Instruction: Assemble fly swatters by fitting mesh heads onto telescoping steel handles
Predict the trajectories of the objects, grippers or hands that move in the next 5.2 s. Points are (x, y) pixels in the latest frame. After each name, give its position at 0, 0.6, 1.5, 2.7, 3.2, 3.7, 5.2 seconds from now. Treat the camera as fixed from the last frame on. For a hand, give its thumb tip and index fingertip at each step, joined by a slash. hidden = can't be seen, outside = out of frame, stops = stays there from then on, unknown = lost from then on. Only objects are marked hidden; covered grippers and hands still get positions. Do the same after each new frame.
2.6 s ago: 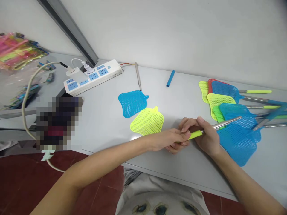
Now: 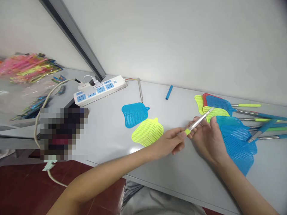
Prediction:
steel handle with yellow grip: (190, 130) (191, 131) (208, 126) (211, 122) (211, 122) (206, 123) (245, 123)
yellow mesh swatter head: (148, 133) (148, 140) (159, 135) (163, 145) (162, 143) (162, 151) (186, 132)
left hand: (186, 131)/(192, 140) (172, 121)/(166, 128) (165, 114)/(159, 119) (176, 122)/(170, 131) (177, 125)/(171, 130) (181, 136)/(175, 141) (173, 115)/(179, 119)
right hand: (214, 116)/(197, 121) (190, 123)/(185, 130) (203, 128)/(197, 114) (212, 117)/(198, 120) (210, 118)/(197, 120) (205, 117)/(196, 123) (247, 119)/(236, 124)

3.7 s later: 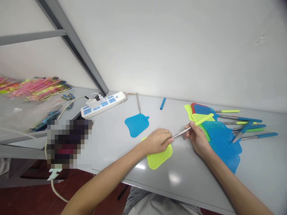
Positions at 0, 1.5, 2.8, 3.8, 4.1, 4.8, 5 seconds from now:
steel handle with yellow grip: (193, 127) (222, 125) (215, 141) (214, 140) (214, 141) (213, 141) (211, 140)
yellow mesh swatter head: (158, 152) (175, 134) (168, 141) (168, 136) stops
left hand: (174, 140)/(169, 144) (165, 121)/(171, 124) (170, 130)/(172, 133) (172, 129)/(172, 132) (172, 129)/(173, 131) (169, 126)/(173, 130) (169, 126)/(174, 130)
right hand: (192, 122)/(186, 127) (224, 121)/(216, 126) (208, 130)/(209, 144) (205, 130)/(209, 142) (204, 131)/(209, 143) (202, 131)/(208, 142) (202, 131)/(208, 141)

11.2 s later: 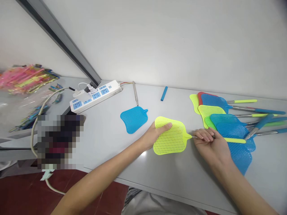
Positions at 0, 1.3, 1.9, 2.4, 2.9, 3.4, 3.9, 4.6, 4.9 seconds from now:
steel handle with yellow grip: (218, 139) (217, 137) (217, 139) (210, 142) (213, 141) (213, 136) (217, 135) (222, 133) (223, 132)
yellow mesh swatter head: (170, 136) (170, 135) (168, 134) (157, 138) (160, 152) (162, 156) (159, 150) (156, 146) (156, 144)
left hand: (172, 124)/(177, 128) (172, 125)/(172, 124) (171, 123)/(164, 108) (181, 144)/(175, 140) (185, 148)/(178, 151) (186, 147)/(179, 152) (184, 145)/(175, 149) (181, 142)/(171, 147) (180, 142)/(171, 145)
right hand: (207, 128)/(214, 136) (205, 128)/(214, 135) (206, 128)/(213, 136) (198, 130)/(201, 140) (203, 129)/(204, 142) (207, 125)/(210, 139) (210, 124)/(214, 137) (217, 122)/(224, 133) (218, 122)/(225, 133)

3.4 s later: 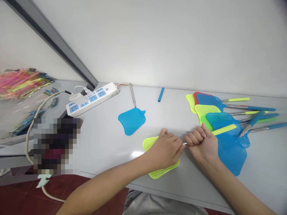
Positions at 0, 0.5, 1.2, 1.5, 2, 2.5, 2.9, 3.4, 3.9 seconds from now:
steel handle with yellow grip: (209, 134) (213, 133) (218, 131) (219, 130) (215, 132) (212, 133) stops
yellow mesh swatter head: (161, 156) (157, 151) (154, 147) (154, 145) (150, 142) (147, 142) (147, 147) stops
left hand: (184, 147)/(177, 151) (181, 144)/(173, 149) (178, 142)/(169, 147) (177, 141)/(170, 145) (178, 140)/(173, 141) (179, 141)/(172, 145) stops
right hand: (203, 124)/(206, 138) (206, 123)/(210, 135) (213, 121)/(220, 131) (214, 121)/(220, 131) (207, 123)/(214, 133) (201, 124)/(209, 133) stops

